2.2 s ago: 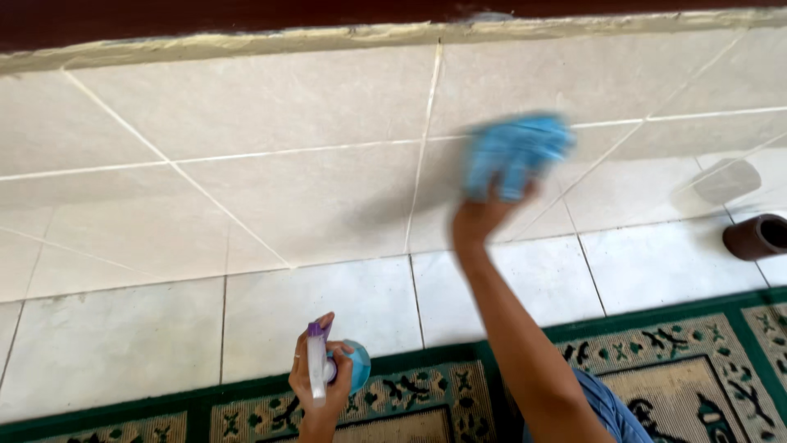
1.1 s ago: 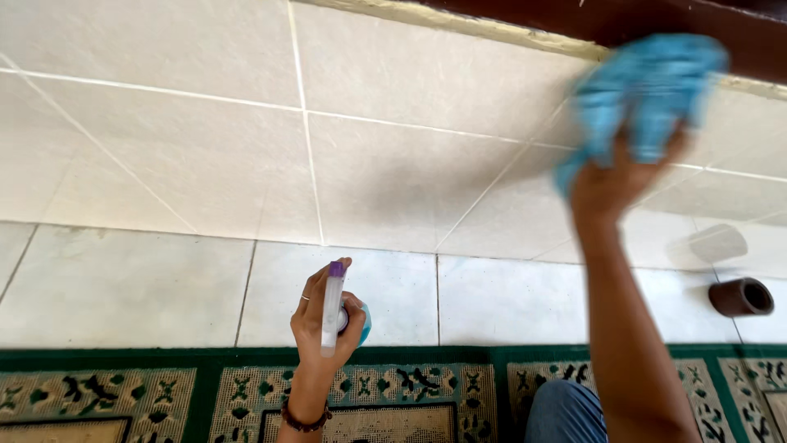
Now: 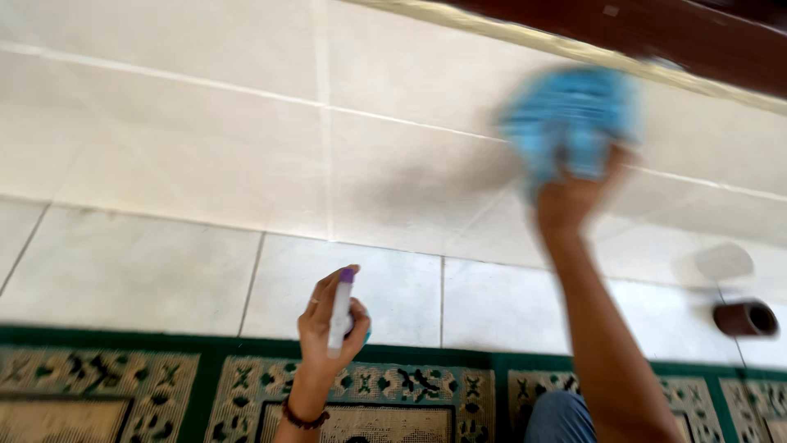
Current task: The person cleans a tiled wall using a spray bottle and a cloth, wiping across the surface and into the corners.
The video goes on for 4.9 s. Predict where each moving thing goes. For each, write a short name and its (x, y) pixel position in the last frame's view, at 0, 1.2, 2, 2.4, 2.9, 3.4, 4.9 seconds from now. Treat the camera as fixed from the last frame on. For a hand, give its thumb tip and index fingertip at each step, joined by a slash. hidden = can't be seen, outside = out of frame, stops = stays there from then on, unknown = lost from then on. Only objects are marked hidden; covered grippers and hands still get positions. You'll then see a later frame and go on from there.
blue cleaning cloth: (572, 119) (349, 203) (336, 208) (574, 184) (342, 76) (466, 118) (560, 184)
blue spray bottle with white head and purple nozzle: (342, 320) (274, 315) (283, 324) (290, 330) (264, 373) outside (321, 399)
left hand: (357, 304)/(351, 269) (285, 301)/(265, 260) (297, 312)/(270, 272) (309, 324)/(276, 279) (281, 367)/(248, 317) outside/(253, 415) (328, 421)/(321, 365)
right hand: (559, 152)/(574, 128) (354, 233)/(348, 213) (353, 230)/(330, 219) (531, 207)/(550, 176) (386, 123)/(335, 100) (470, 169)/(442, 139) (621, 249)/(612, 235)

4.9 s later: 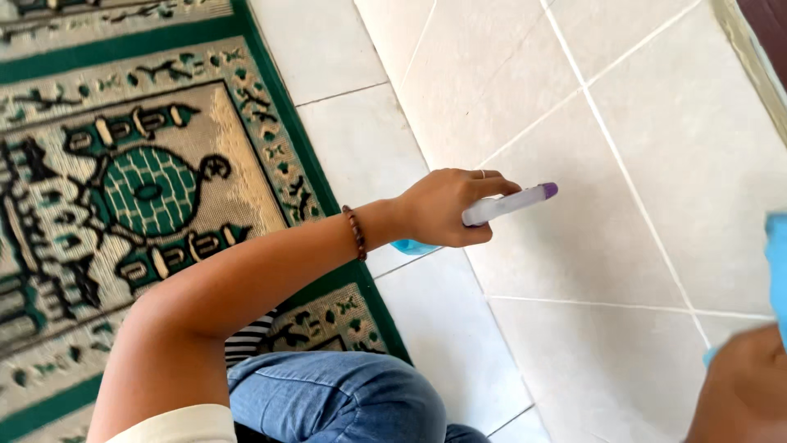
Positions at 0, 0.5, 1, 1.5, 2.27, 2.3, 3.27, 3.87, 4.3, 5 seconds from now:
blue cleaning cloth: (777, 265) (720, 367) (718, 378) (564, 121) (632, 99) (656, 143) (583, 234) (521, 41) (661, 294) (592, 277)
blue spray bottle with white head and purple nozzle: (492, 210) (442, 194) (437, 177) (439, 169) (442, 169) (443, 170) (415, 183) (402, 185) (410, 189) (404, 177)
left hand: (482, 226)/(515, 192) (438, 208)/(471, 177) (430, 193)/(455, 163) (438, 184)/(464, 141) (448, 185)/(471, 144) (448, 184)/(472, 144) (416, 193)/(447, 159) (410, 199)/(442, 155) (413, 202)/(440, 162) (407, 192)/(429, 150)
right hand: (774, 352)/(779, 335) (723, 382)/(723, 371) (683, 362)/(713, 373) (545, 168)/(569, 147) (606, 154)/(618, 113) (623, 182)/(651, 159) (562, 239)/(589, 246) (506, 96)/(509, 60) (627, 269)/(664, 266) (572, 264)/(587, 256)

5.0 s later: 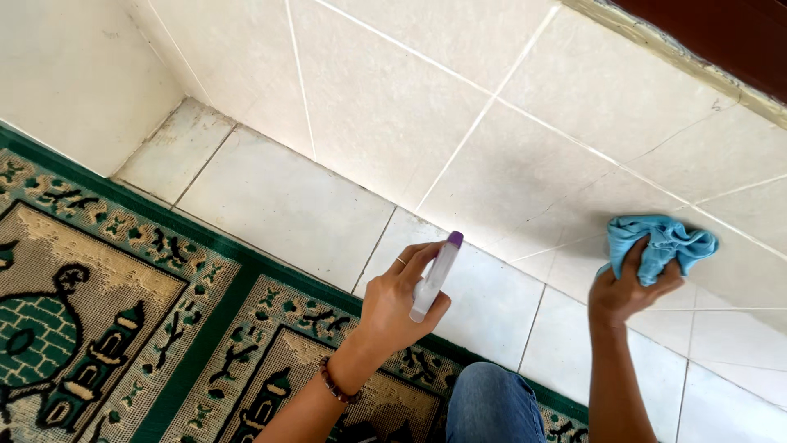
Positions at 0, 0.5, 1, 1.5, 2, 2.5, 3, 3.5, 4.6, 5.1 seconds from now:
blue cleaning cloth: (659, 244) (456, 179) (468, 201) (460, 194) (454, 206) (448, 212) (486, 245) (551, 290) (524, 162) outside
blue spray bottle with white head and purple nozzle: (430, 284) (414, 297) (419, 293) (421, 293) (418, 291) (417, 290) (420, 297) (421, 297) (429, 298) (430, 291)
left hand: (442, 294)/(436, 246) (426, 300)/(426, 256) (430, 297)/(429, 252) (432, 298)/(432, 250) (431, 296)/(428, 245) (431, 296)/(425, 247) (431, 298)/(430, 252) (433, 293)/(432, 252) (442, 293)/(444, 249) (440, 286)/(446, 245)
right hand: (628, 240)/(638, 228) (466, 212)/(461, 198) (461, 229)/(455, 211) (459, 222)/(457, 213) (460, 227)/(449, 216) (453, 242)/(453, 225) (478, 261)/(480, 245) (538, 300)/(537, 283) (518, 192)/(523, 169) (748, 287)/outside

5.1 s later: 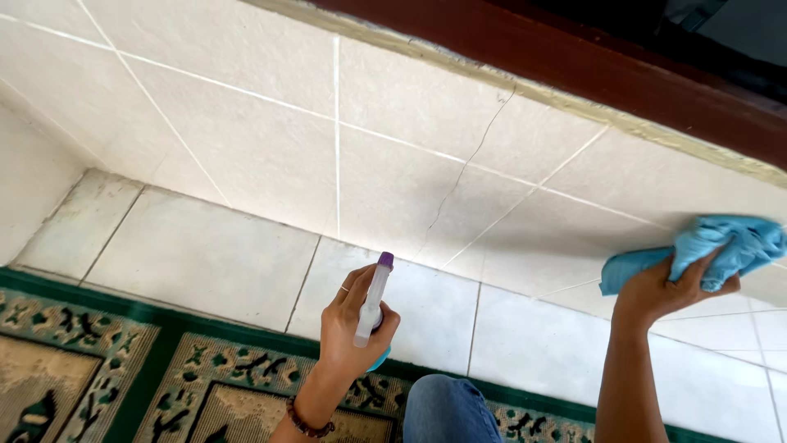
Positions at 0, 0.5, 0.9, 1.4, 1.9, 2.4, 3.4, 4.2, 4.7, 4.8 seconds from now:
blue cleaning cloth: (719, 249) (460, 109) outside (609, 165) (529, 198) (726, 250) (496, 85) (551, 142) (536, 146) (594, 193)
blue spray bottle with white head and purple nozzle: (371, 311) (365, 319) (373, 316) (363, 311) (372, 306) (376, 308) (377, 311) (365, 317) (335, 317) (337, 314)
left hand: (382, 304)/(379, 265) (378, 311)/(377, 270) (386, 306)/(386, 268) (376, 301)/(376, 262) (383, 296)/(383, 255) (387, 303)/(388, 261) (391, 312)/(386, 266) (376, 319)/(365, 273) (352, 314)/(332, 265) (353, 313)/(333, 266)
right hand: (667, 249)/(702, 227) (483, 152)/(473, 121) (727, 229)/outside (592, 204)/(590, 167) (530, 215)/(565, 207) (689, 248)/(739, 237) (504, 152)/(494, 112) (524, 166)/(535, 137) (518, 162)/(535, 140) (582, 210)/(591, 173)

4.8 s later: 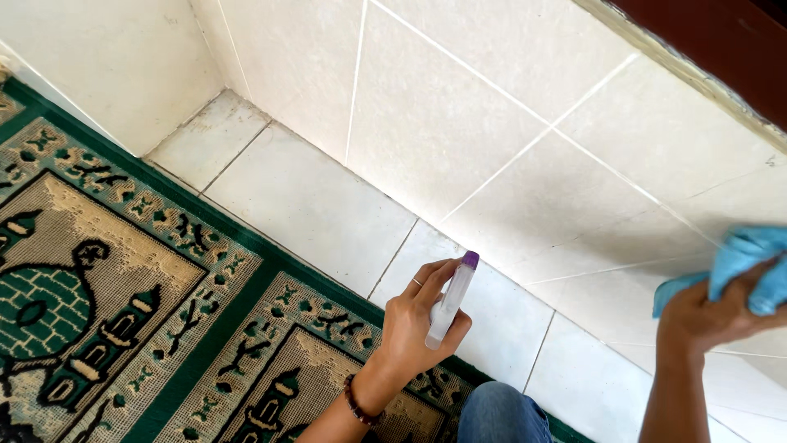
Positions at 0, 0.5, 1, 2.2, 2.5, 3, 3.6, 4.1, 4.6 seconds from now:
blue cleaning cloth: (748, 267) (483, 28) (733, 229) (441, 143) (529, 128) (461, 173) (484, 241) outside outside
blue spray bottle with white head and purple nozzle: (446, 309) (442, 316) (440, 308) (443, 327) (451, 327) (452, 323) (446, 323) (461, 332) (458, 329)
left hand: (462, 313)/(455, 260) (453, 314)/(448, 265) (456, 310)/(450, 260) (460, 328)/(455, 273) (467, 330)/(460, 274) (468, 332)/(462, 274) (461, 320)/(457, 270) (475, 329)/(474, 282) (469, 331)/(470, 280)
right hand: (721, 280)/(755, 245) (465, 53)/(447, 33) (718, 243)/(734, 222) (438, 178)/(440, 169) (530, 153)/(548, 133) (457, 198)/(449, 182) (481, 258)/(477, 244) (750, 298)/outside outside

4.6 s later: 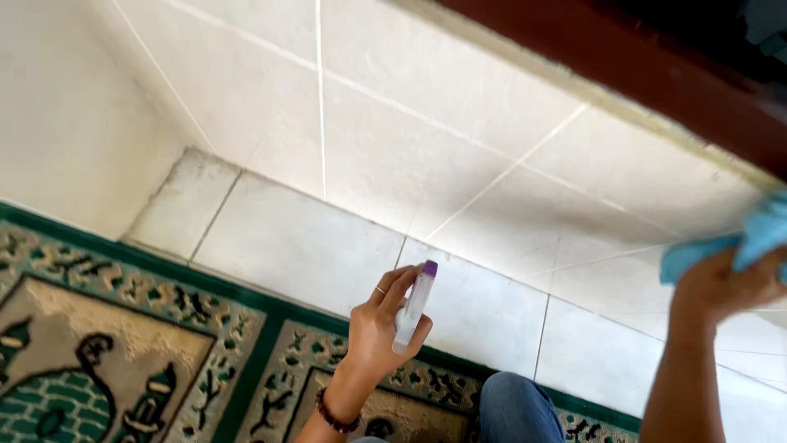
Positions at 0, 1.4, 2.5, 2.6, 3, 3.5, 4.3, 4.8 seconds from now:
blue cleaning cloth: (756, 240) hidden (395, 187) (413, 210) (469, 82) (488, 137) (700, 219) (472, 114)
blue spray bottle with white head and purple nozzle: (409, 316) (442, 293) (420, 339) (422, 339) (419, 337) (410, 344) (418, 350) (413, 360)
left hand: (422, 316)/(414, 268) (449, 308)/(441, 272) (431, 344)/(417, 301) (434, 346)/(419, 302) (434, 336)/(418, 290) (424, 343)/(408, 296) (433, 350)/(422, 303) (428, 353)/(421, 307)
right hand: (725, 227)/(762, 207) (720, 269)/(725, 263) (401, 221)/(402, 213) (423, 239)/(423, 231) (465, 144)/(454, 97) (510, 175)/(515, 140) (649, 241)/(661, 207) (503, 164)/(449, 131)

